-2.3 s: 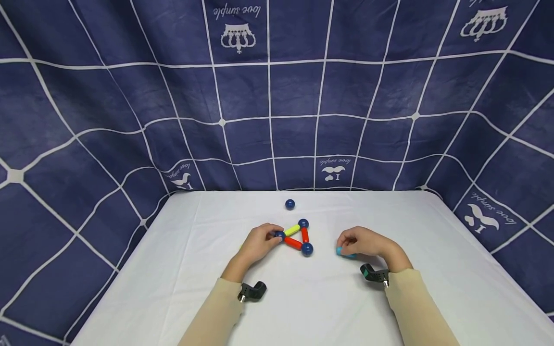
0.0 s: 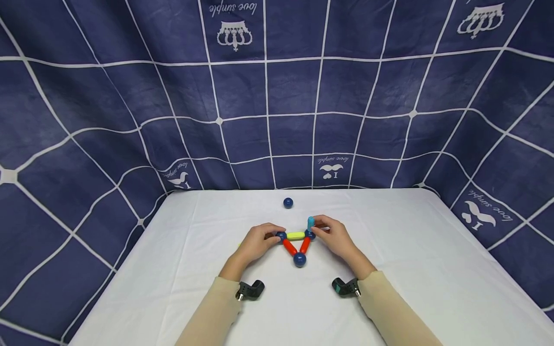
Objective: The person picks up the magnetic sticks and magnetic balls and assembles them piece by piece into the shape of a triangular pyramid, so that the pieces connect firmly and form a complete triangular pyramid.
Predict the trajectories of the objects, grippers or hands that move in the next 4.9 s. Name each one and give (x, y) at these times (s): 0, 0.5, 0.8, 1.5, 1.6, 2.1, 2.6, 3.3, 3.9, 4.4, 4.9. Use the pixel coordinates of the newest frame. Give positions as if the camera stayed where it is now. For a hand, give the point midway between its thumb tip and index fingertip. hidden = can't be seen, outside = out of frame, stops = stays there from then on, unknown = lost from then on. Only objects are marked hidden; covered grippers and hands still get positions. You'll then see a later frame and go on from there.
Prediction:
yellow-green magnetic stick: hidden hidden hidden (250, 246) (250, 246) (250, 246) (248, 245) (264, 227) (282, 219) (285, 219) (290, 216)
left hand: (279, 237) (278, 236) (275, 232) (262, 227) (259, 231) (249, 245) (246, 244) (262, 226) (277, 218) (281, 219) (276, 224)
right hand: (308, 226) (307, 234) (307, 235) (309, 237) (309, 238) (307, 243) stops

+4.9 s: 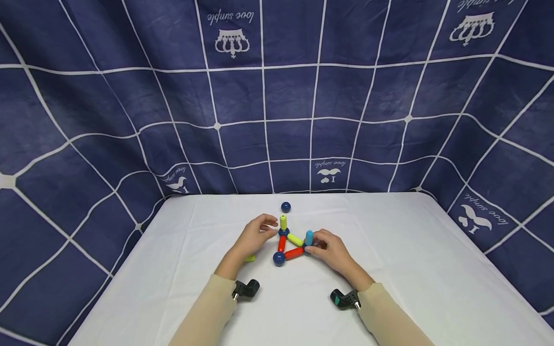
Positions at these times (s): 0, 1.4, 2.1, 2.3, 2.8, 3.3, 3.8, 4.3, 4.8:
yellow-green magnetic stick: (250, 259) (249, 253) (258, 241) (261, 240) (271, 239) (276, 241) stops
left hand: (274, 228) (247, 259) (256, 242) (259, 240) (268, 239) (273, 241) stops

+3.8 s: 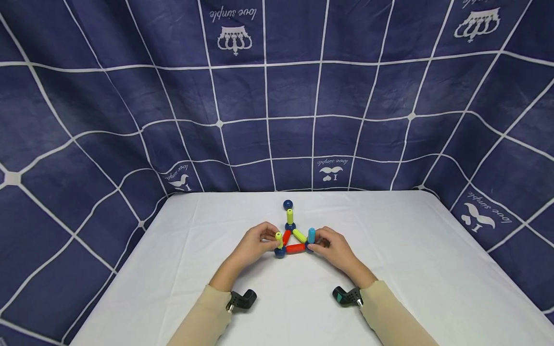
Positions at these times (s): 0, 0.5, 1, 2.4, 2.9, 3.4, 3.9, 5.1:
right hand: (307, 247) (307, 244) (305, 243) (301, 242) (300, 241) (300, 243) (301, 244) (289, 215)

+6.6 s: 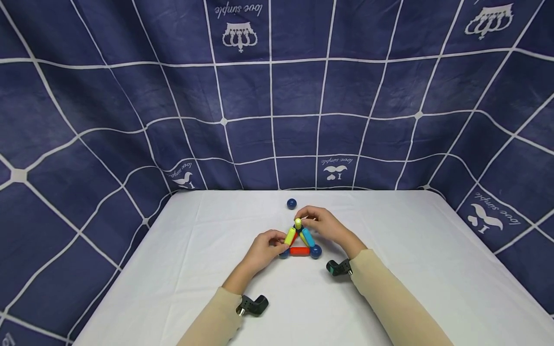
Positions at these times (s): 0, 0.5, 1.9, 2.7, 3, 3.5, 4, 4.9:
dark blue magnetic ball: (292, 204) (292, 204) (294, 205) (301, 204) (300, 207) (299, 219) (296, 224) (298, 225)
right hand: (296, 222) (296, 220) (291, 206) (297, 205) (297, 207) (296, 218) (294, 224) (307, 240)

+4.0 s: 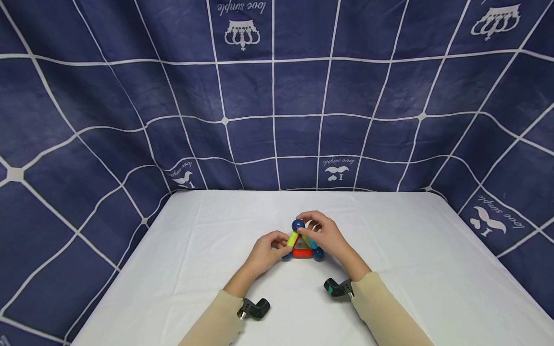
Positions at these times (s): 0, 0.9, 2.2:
right hand: (295, 225) (308, 241) (314, 250)

